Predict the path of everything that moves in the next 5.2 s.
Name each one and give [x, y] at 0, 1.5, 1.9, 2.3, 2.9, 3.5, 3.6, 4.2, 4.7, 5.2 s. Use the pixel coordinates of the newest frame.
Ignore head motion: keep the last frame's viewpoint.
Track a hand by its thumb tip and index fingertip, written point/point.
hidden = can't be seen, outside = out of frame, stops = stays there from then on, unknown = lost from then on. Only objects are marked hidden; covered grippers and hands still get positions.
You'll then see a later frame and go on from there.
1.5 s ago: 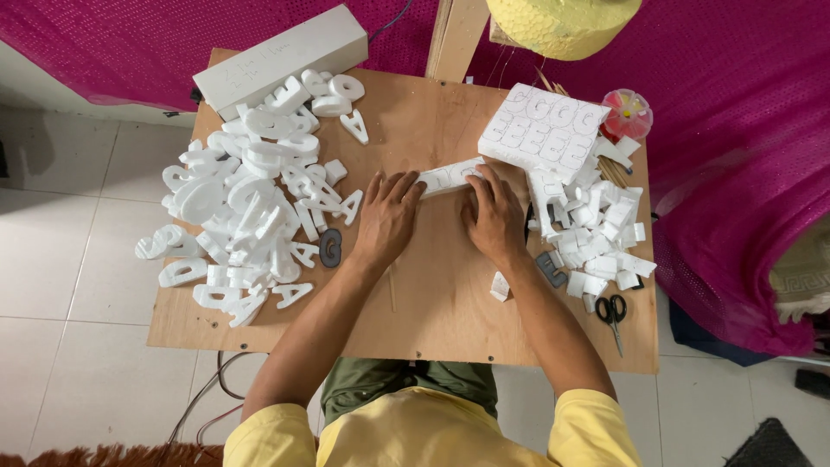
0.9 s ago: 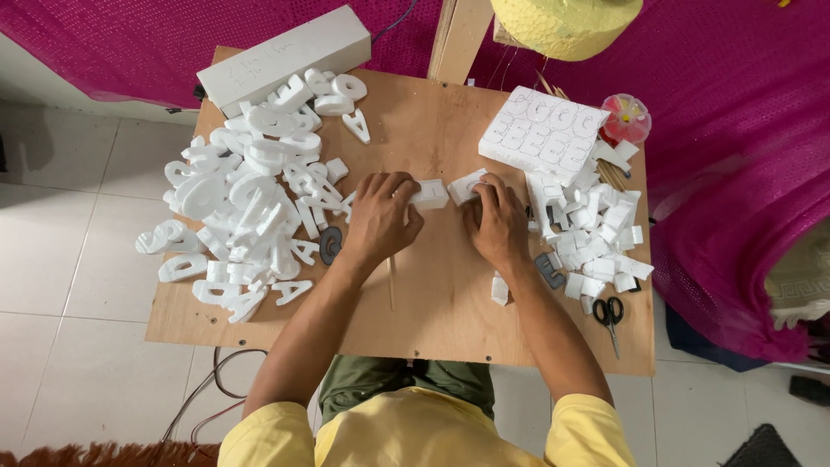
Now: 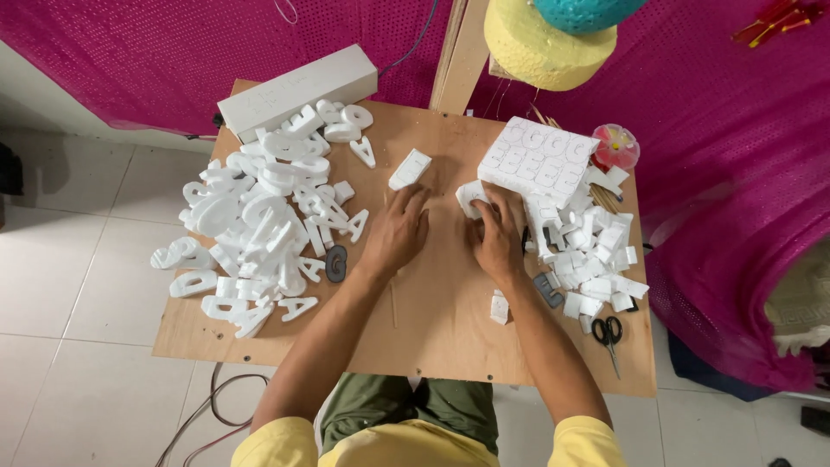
white foam block marked G: [473, 198] [459, 182] stops
left hand: [426, 211]/[429, 191] [424, 197]/[437, 166] [425, 198]/[439, 169] [427, 199]/[440, 171] stops
right hand: [473, 221]/[474, 201] [449, 203]/[466, 175] [449, 204]/[463, 175] stops

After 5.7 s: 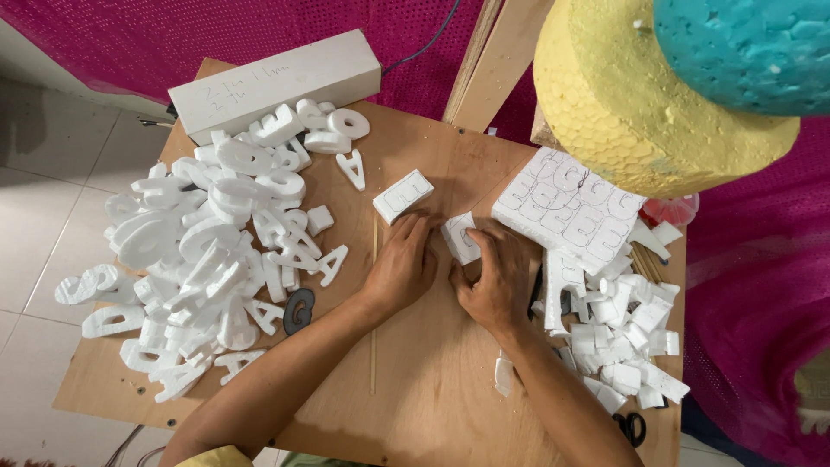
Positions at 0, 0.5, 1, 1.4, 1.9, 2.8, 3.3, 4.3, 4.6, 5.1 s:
left hand: [424, 248]/[442, 222] [426, 249]/[442, 223] [426, 248]/[443, 227] [426, 249]/[442, 229] [425, 247]/[440, 233] [425, 247]/[440, 234] [425, 247]/[438, 234] [426, 244]/[438, 239] stops
right hand: [456, 260]/[467, 230] [458, 262]/[467, 233] [459, 264]/[468, 234] [461, 266]/[467, 236] [461, 267]/[467, 236] [462, 267]/[466, 237] [460, 270]/[464, 238] [455, 274]/[460, 242] stops

